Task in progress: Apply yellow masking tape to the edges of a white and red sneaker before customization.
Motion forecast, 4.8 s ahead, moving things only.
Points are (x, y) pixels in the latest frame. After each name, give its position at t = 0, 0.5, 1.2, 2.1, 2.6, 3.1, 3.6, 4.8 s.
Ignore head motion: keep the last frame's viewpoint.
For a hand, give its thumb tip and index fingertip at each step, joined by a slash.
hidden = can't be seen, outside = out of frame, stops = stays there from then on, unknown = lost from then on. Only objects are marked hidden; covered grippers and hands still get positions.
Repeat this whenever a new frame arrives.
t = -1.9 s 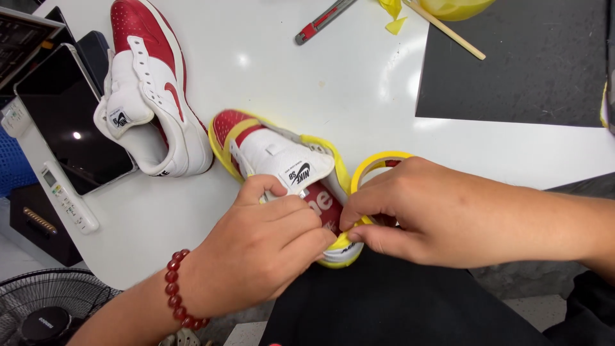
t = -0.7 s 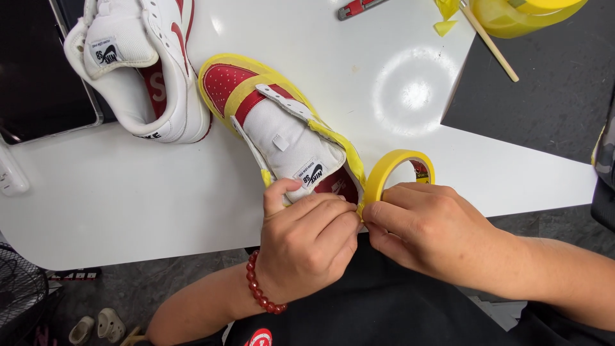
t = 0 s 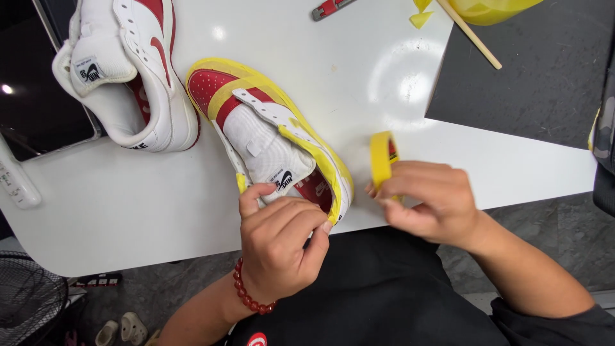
white and red sneaker with yellow masking tape: (271, 142) (280, 146) (256, 162) (287, 221) (284, 231) (285, 240) (291, 244) (253, 210)
narrow yellow masking tape roll: (384, 165) (417, 118) (430, 123) stops
left hand: (327, 222)/(325, 224) (334, 226)/(331, 221) (303, 244)/(301, 221) (277, 216)/(278, 208) (285, 203)/(290, 192) (293, 220)/(294, 206) (295, 223)/(286, 216) (310, 272)/(295, 228)
right hand: (374, 214)/(375, 207) (376, 144)/(386, 132) (304, 263)/(325, 164) (339, 228)/(349, 130) (334, 236)/(337, 142) (336, 243)/(337, 153) (340, 256)/(344, 162) (334, 252)/(353, 170)

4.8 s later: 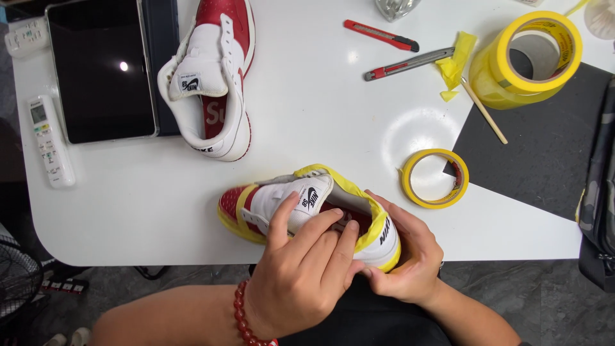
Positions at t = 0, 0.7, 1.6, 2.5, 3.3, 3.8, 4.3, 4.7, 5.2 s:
white and red sneaker with yellow masking tape: (307, 213) (356, 163) (343, 149) (339, 149) (332, 145) (324, 143) (322, 149) (330, 149) (345, 143)
left hand: (358, 264)/(351, 228) (380, 243)/(378, 226) (376, 223)/(375, 216) (368, 223)/(366, 215) (343, 235)/(337, 226) (325, 215)/(321, 215) (299, 200)/(287, 194) (298, 180)/(301, 173) (359, 190)/(372, 177)
right hand: (361, 263)/(386, 198) (360, 240)/(431, 238) (352, 226)/(393, 222) (354, 221)/(381, 221) (345, 243)/(358, 227) (335, 245)/(333, 234) (325, 245)/(326, 236) (336, 242)/(343, 230) (387, 182)/(395, 172)

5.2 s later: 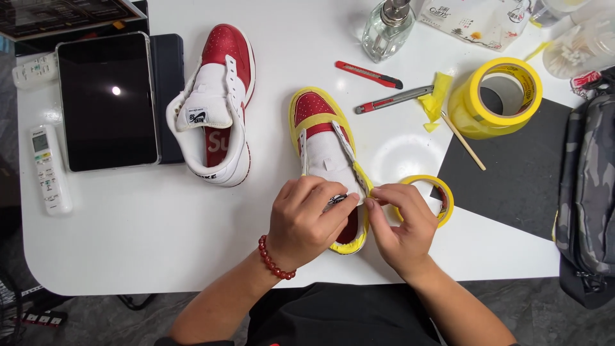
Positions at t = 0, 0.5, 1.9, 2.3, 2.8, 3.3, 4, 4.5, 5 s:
white and red sneaker with yellow masking tape: (330, 165) (331, 169) (319, 214) stops
narrow yellow masking tape roll: (425, 202) (424, 202) (425, 301) (392, 311) (397, 310) (423, 266) (415, 268) (419, 275) (410, 260)
left hand: (344, 208)/(354, 196) (365, 202)/(372, 194) (338, 256)/(335, 256) (362, 318)/(357, 279) (367, 301)/(360, 293) (366, 295)/(364, 292) (372, 289)/(363, 284) (365, 279)/(363, 274) (354, 274)/(350, 261)
right hand: (369, 200)/(375, 190) (441, 201)/(452, 188) (405, 267)/(394, 255) (388, 274)/(382, 259) (393, 278)/(387, 270) (427, 241)/(420, 242) (394, 275)/(400, 269) (393, 280)/(392, 273) (385, 266)/(380, 259)

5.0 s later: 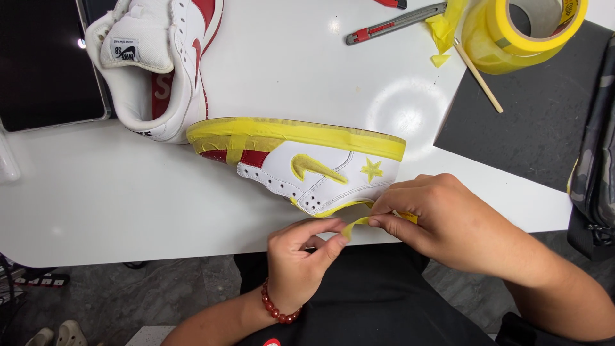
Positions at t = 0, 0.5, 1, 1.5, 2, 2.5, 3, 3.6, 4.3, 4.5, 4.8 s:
white and red sneaker with yellow masking tape: (301, 163) (301, 163) (297, 160) (296, 162) (297, 162) (294, 160) (291, 148) (281, 140) (341, 119) (365, 111) (371, 108)
narrow yellow masking tape roll: (407, 218) (387, 209) hidden hidden hidden (432, 248) (415, 231) (428, 217) (436, 254) (399, 262) (382, 255)
left hand: (343, 234)/(339, 220) (353, 227)/(354, 205) (332, 214)/(346, 212) (333, 215)/(348, 210) (331, 214)/(342, 211) (343, 214)/(359, 215) (336, 204)/(345, 198) (370, 200)/(357, 157) (351, 196)/(360, 184) (347, 197)/(355, 171) (367, 204)/(359, 186)
right hand: (378, 225)/(374, 218) (352, 217)/(362, 211) (342, 212)/(364, 208) (343, 211)/(368, 206) (342, 208)/(361, 207) (337, 204)/(361, 210) (334, 187)/(359, 192) (340, 178)/(358, 172) (403, 217)/(406, 222) (382, 211)/(375, 222) (371, 210)/(366, 216)

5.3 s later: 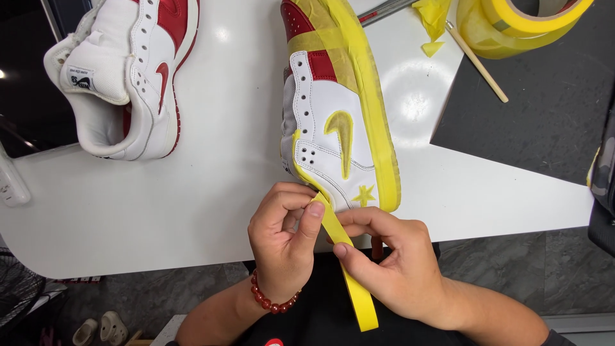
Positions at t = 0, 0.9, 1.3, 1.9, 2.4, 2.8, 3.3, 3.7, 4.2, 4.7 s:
white and red sneaker with yellow masking tape: (341, 113) (331, 125) (332, 125) (332, 122) (334, 120) (333, 120) (333, 118) stops
narrow yellow masking tape roll: (361, 288) (361, 287) (358, 286) (350, 281) (333, 274) (336, 274) (331, 269) (335, 256) (350, 274) (358, 269)
left hand: (318, 204)/(316, 208) (305, 201)/(306, 202) (305, 200)/(307, 203) (309, 191)/(309, 196) (301, 187)/(304, 192) (309, 190)/(304, 194) (313, 193)/(293, 187) (311, 188)/(294, 187) (312, 182)/(298, 182) (316, 187)/(307, 187)
right hand: (340, 247)/(337, 224) (327, 223)/(335, 223) (326, 221)/(336, 225) (323, 213)/(336, 220) (325, 208)/(341, 218) (326, 210)/(341, 220) (324, 220)/(340, 217) (320, 295)/(347, 232) (332, 318)/(369, 280) (356, 327)/(381, 285)

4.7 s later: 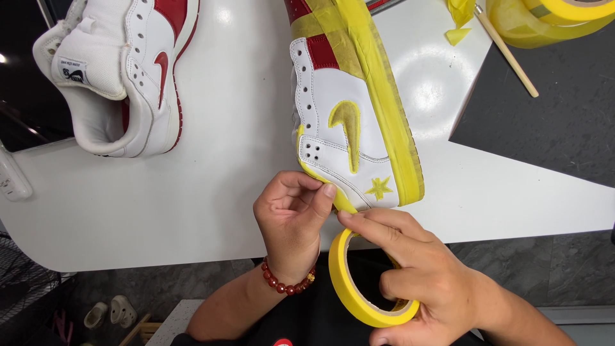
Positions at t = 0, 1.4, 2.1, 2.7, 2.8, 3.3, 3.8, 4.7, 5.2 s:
narrow yellow masking tape roll: (374, 277) (393, 283) (388, 279) (396, 284) (397, 289) (395, 279) (394, 275) (388, 273) (399, 275)
left hand: (329, 187)/(319, 186) (325, 192)/(327, 197) (330, 198)/(331, 197) (326, 198)/(326, 199) (326, 197)/(326, 200) (326, 197)/(328, 199) (343, 190)/(342, 193) (339, 192)/(342, 190) (342, 197)/(341, 194)
right hand: (372, 343)/(398, 294) (400, 327)/(403, 293) (397, 341)/(404, 285) (401, 333)/(414, 288) (396, 319)/(416, 289) (404, 338)/(413, 284) (406, 337)/(409, 281) (395, 332)/(408, 279) (413, 339)/(416, 280)

